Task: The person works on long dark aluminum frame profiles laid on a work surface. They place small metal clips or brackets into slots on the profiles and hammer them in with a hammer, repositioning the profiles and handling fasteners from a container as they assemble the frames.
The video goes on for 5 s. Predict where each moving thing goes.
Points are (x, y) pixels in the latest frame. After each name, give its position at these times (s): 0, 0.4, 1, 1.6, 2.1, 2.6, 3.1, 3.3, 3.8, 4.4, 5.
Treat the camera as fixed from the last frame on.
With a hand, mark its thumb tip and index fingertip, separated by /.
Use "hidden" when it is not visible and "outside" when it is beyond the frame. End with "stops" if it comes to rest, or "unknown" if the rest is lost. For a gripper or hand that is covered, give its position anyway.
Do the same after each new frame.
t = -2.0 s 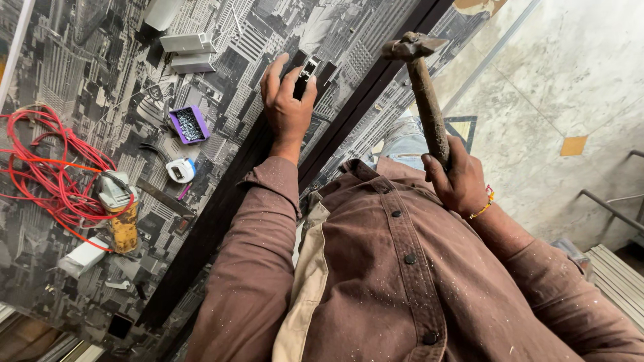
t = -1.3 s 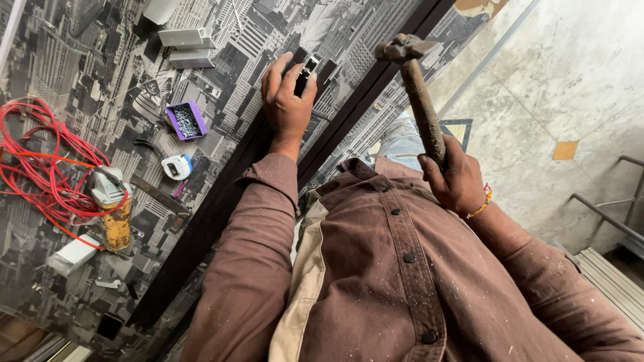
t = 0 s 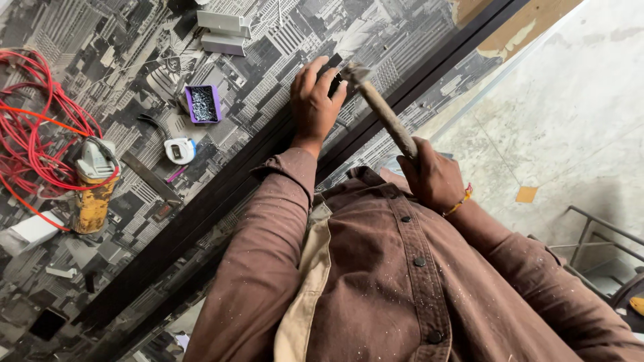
wooden-handled hammer: (383, 113) (437, 119) (437, 123) (444, 123) (425, 124) (395, 123) (441, 122) (446, 127) (443, 93) (312, 62) (195, 163)
small silver metal bracket: (341, 75) (340, 71) (354, 80) (346, 82) (350, 83) (354, 82) (359, 81) (350, 75) (254, 157) (277, 333) (195, 345)
left hand: (342, 84)/(335, 71) (341, 82)/(333, 70) (350, 91)/(343, 79) (345, 92)/(338, 83) (348, 90)/(341, 82) (352, 90)/(346, 79) (352, 92)/(347, 81) (349, 82)/(341, 73) (276, 155)/(250, 167) (281, 318)/(268, 336) (199, 335)/(187, 353)
right hand: (401, 160)/(412, 141) (431, 170)/(440, 156) (431, 173)/(438, 163) (434, 173)/(442, 162) (426, 176)/(438, 159) (409, 164)/(421, 144) (437, 168)/(449, 153) (440, 175)/(449, 164) (448, 147)/(454, 138) (359, 95)/(355, 88) (244, 181)/(242, 172)

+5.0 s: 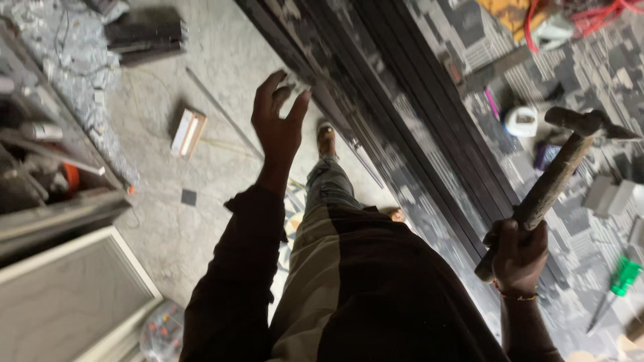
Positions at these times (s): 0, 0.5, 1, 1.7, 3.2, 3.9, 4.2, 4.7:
wooden-handled hammer: (548, 184) (475, 97) (413, 59) (420, 53) (422, 53) outside outside outside
small silver metal bracket: (294, 84) outside outside outside outside outside outside outside
left hand: (307, 94)/(283, 70) outside outside outside outside outside outside outside
right hand: (512, 221)/(514, 216) (442, 141)/(469, 140) (412, 101)/(435, 73) (419, 90)/(438, 74) (420, 89)/(438, 75) (394, 2)/outside outside outside

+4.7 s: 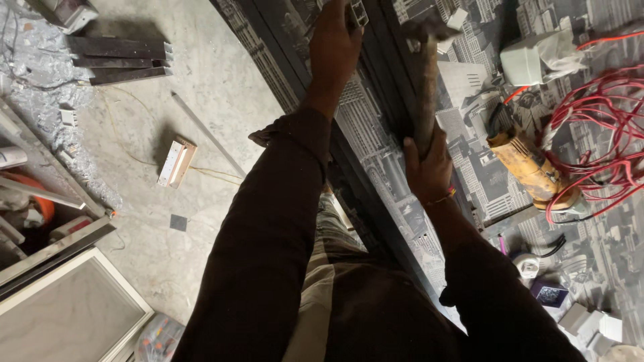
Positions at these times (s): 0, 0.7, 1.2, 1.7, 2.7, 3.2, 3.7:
wooden-handled hammer: (427, 88) (430, 93) (431, 90) (426, 85) (436, 84) stops
small silver metal bracket: (357, 14) (368, 5) hidden hidden (372, 7) hidden hidden
left hand: (373, 16)/outside (383, 3)/outside unknown

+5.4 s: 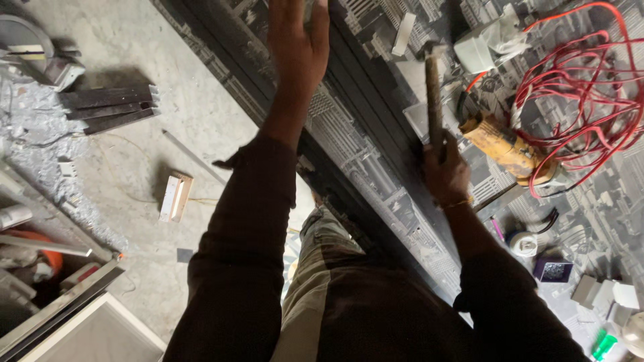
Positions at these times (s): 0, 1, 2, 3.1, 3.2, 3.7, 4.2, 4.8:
wooden-handled hammer: (434, 104) (451, 135) stops
small silver metal bracket: hidden (447, 248) (499, 214) stops
long dark aluminum profile: (413, 183) (413, 183) (420, 219) (411, 237) stops
long dark aluminum profile: (422, 177) (422, 177) (422, 177) (412, 204) (410, 201) (419, 212) (417, 228) (417, 228)
long dark aluminum profile: (428, 169) (428, 169) (428, 169) (428, 169) (428, 169) (428, 169) (429, 193) (410, 197)
left hand: (318, 22)/outside (453, 270)/(474, 256) (429, 231)/(435, 224) (408, 229)/(417, 226) (403, 230)/(413, 222) (406, 233)/(420, 227) (418, 221)/(431, 218) (402, 230)/(420, 223)
right hand: (424, 149)/(443, 130) (456, 261)/(445, 255) (475, 304)/(481, 295) (476, 292)/(481, 287) (473, 289)/(476, 285) (473, 288)/(472, 283) (498, 290)/(501, 284) (478, 284)/(482, 277)

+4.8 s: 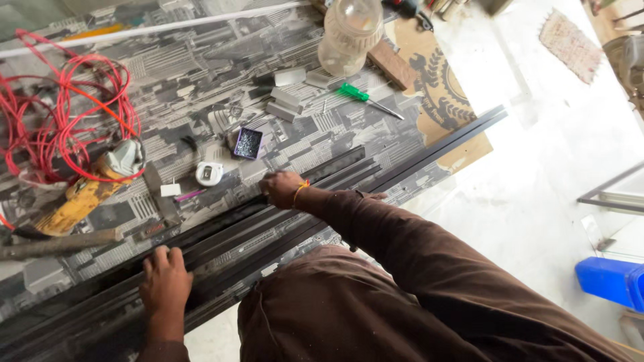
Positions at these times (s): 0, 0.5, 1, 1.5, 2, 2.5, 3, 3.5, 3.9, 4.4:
wooden-handled hammer: (50, 245) (50, 245) (50, 245) (13, 251) (33, 237) (24, 248) (99, 159) (218, 132) (24, 242) outside
small silver metal bracket: (170, 189) (170, 189) (170, 189) (170, 189) (170, 189) (170, 189) (170, 189) (181, 186) (140, 270) (36, 333)
long dark aluminum profile: (189, 238) (203, 234) (191, 241) stops
left hand: (187, 273)/(175, 258) (180, 249)/(177, 235) (183, 252)/(163, 230) (25, 301)/outside (2, 309)/outside (76, 320)/(39, 327) (180, 201)/(166, 189) (184, 190)/(173, 184) (145, 275)/(128, 263) (45, 333)/(4, 341)
right hand: (267, 197)/(263, 191) (278, 204)/(273, 191) (243, 206)/(240, 189) (120, 233)/(111, 213) (131, 230)/(125, 204) (119, 242)/(117, 220) (229, 220)/(212, 203) (281, 194)/(278, 183) (153, 264)/(151, 255) (49, 322)/(54, 315)

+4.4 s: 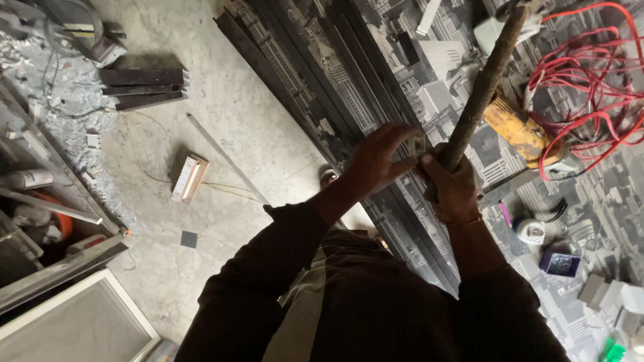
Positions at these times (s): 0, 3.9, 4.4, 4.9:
wooden-handled hammer: (484, 85) (389, 57) (395, 60) (395, 62)
left hand: (419, 157)/(417, 130) (339, 20)/(330, 16) unknown
right hand: (426, 157)/(427, 155) (388, 133)/(411, 106) stops

